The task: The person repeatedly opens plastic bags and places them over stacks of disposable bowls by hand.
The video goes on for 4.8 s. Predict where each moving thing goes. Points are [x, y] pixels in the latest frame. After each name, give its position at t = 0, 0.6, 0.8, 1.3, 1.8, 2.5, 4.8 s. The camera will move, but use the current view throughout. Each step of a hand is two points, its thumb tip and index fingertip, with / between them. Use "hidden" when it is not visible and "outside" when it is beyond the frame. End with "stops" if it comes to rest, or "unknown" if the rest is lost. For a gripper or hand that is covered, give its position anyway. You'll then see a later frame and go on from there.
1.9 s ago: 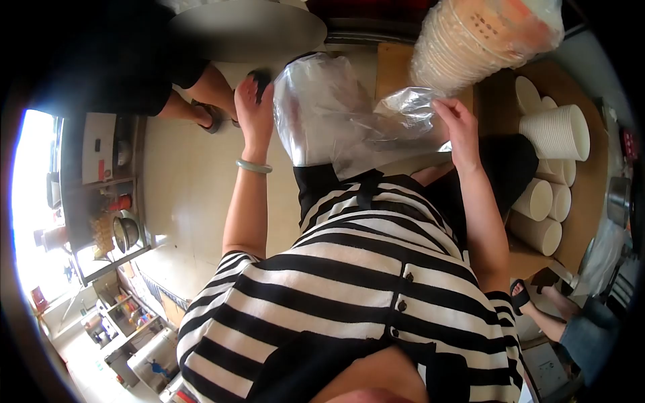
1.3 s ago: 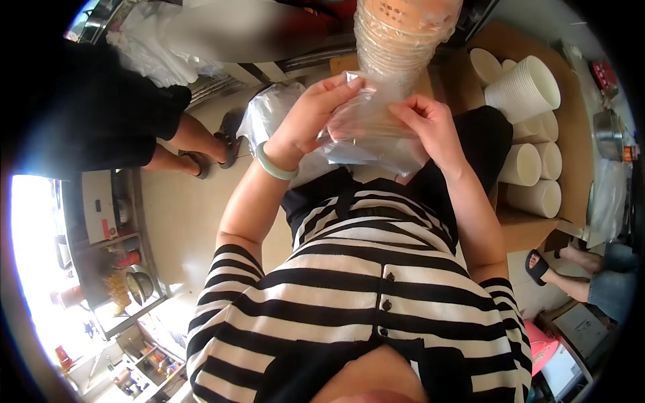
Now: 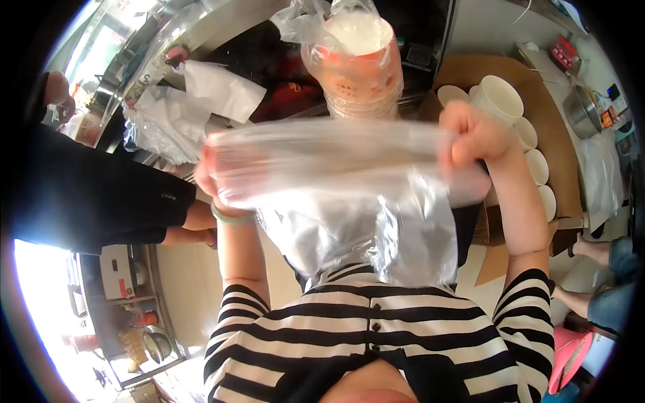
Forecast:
clear plastic bag: [353, 191] [352, 56] [359, 83] [362, 78] [365, 80] [367, 93] hidden
orange paper bowl: [501, 98] [501, 98] [501, 98] [503, 101] [524, 48] [371, 22] hidden
left hand: [215, 158]/[240, 143] [304, 88]/[308, 74] [321, 105]/[324, 95] [320, 105]/[328, 101] [325, 100]/[333, 94] [320, 99]/[325, 93] unknown
right hand: [443, 150]/[431, 165] [417, 74]/[409, 72] [411, 106]/[402, 102] [505, 125]/[504, 121] [535, 74]/[541, 68] [417, 25]/[403, 20] unknown

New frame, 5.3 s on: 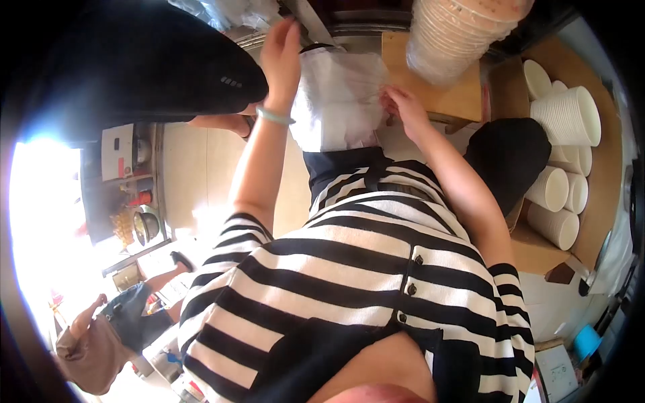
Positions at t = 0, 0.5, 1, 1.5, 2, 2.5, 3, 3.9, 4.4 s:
clear plastic bag: [343, 96] [349, 95] [391, 113] [412, 112] [414, 98] [448, 79] outside [452, 10] [453, 6]
left hand: [307, 9]/outside [276, 107]/[280, 107] [405, 107]/[410, 51] [426, 49]/[452, 70] [411, 54]/[425, 63] [472, 132]/[489, 30] unknown
right hand: [382, 87]/[377, 92] [421, 74]/[419, 78] [425, 110]/[408, 79] [459, 95]/[454, 98] [497, 85]/[474, 73] [508, 67]/[495, 64] unknown

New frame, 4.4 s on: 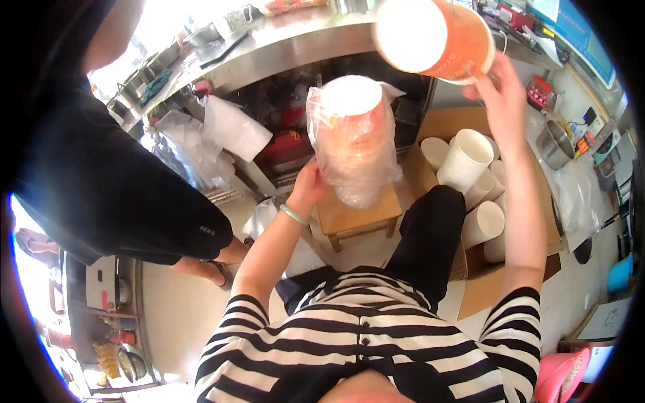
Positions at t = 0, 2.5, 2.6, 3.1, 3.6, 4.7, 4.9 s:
clear plastic bag: hidden [293, 237] [295, 234] [287, 237] [320, 229] [358, 194] [364, 188]
orange paper bowl: [435, 36] hidden hidden hidden [359, 102] stops
left hand: [325, 160]/[329, 150] [286, 126]/[267, 103] [266, 158]/[244, 147] [242, 241]/[249, 239] [298, 204]/[284, 183] [308, 195]/[310, 187] [302, 187]/[298, 157]
right hand: [477, 66]/[476, 51] [317, 227]/[317, 233] [319, 227]/[317, 233] [337, 217]/[334, 224] [338, 208]/[335, 207] [422, 139]/[418, 141] [405, 139]/[398, 149]

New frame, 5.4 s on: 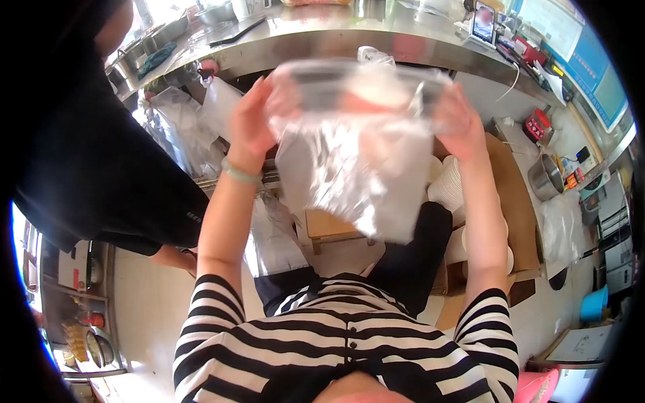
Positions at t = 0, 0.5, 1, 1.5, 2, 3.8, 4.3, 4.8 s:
clear plastic bag: [358, 141] [370, 134] [368, 135] [369, 131] [368, 152] hidden hidden hidden
orange paper bowl: [468, 171] [468, 171] [470, 171] [472, 88] [366, 78] [370, 108] stops
left hand: [262, 80]/[285, 80] [324, 137]/[332, 130] [325, 144]/[328, 144] stops
right hand: [458, 91]/[456, 107] [398, 168]/[392, 162] [468, 192]/[468, 187] [499, 116]/[502, 105] [408, 85]/[402, 73] unknown

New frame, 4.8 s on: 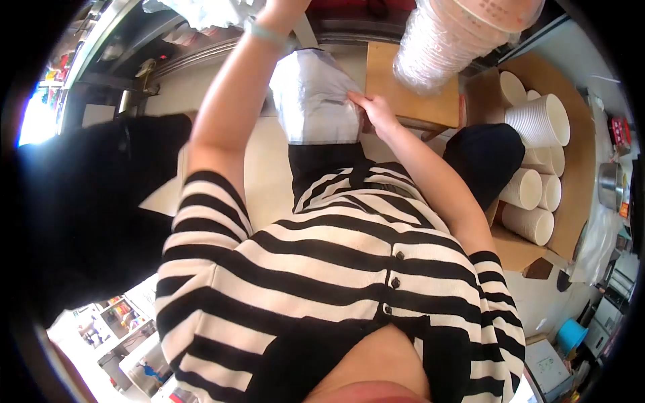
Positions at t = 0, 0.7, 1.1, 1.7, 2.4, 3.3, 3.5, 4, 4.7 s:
clear plastic bag: [319, 97] [320, 98] [358, 89] [405, 99] [436, 78] [491, 113] [463, 84] outside [473, 14]
clear plastic bag: hidden hidden hidden hidden hidden hidden hidden [398, 11] [384, 58]

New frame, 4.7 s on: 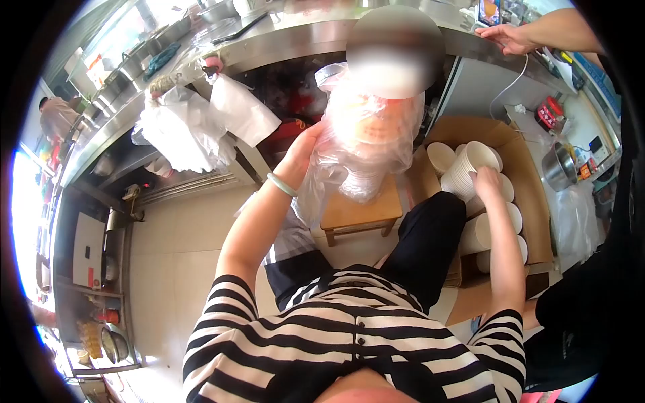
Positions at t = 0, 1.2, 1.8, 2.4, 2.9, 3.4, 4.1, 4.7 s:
clear plastic bag: [371, 123] [376, 134] [370, 138] hidden hidden hidden hidden hidden
clear plastic bag: [317, 186] [317, 188] [311, 120] [298, 106] [302, 113] [308, 157] [317, 212] [323, 206]
orange paper bowl: [482, 159] [379, 64] [382, 89] [369, 86] [365, 112] stops
left hand: [328, 122]/[344, 123] [332, 122]/[346, 122] [334, 66]/[347, 40] [386, 71]/[390, 24] [374, 40]/[367, 36] unknown
right hand: [468, 163]/[474, 155] [415, 72]/[405, 55] [404, 109]/[396, 97] [404, 74]/[393, 78] [401, 82]/[389, 84] unknown

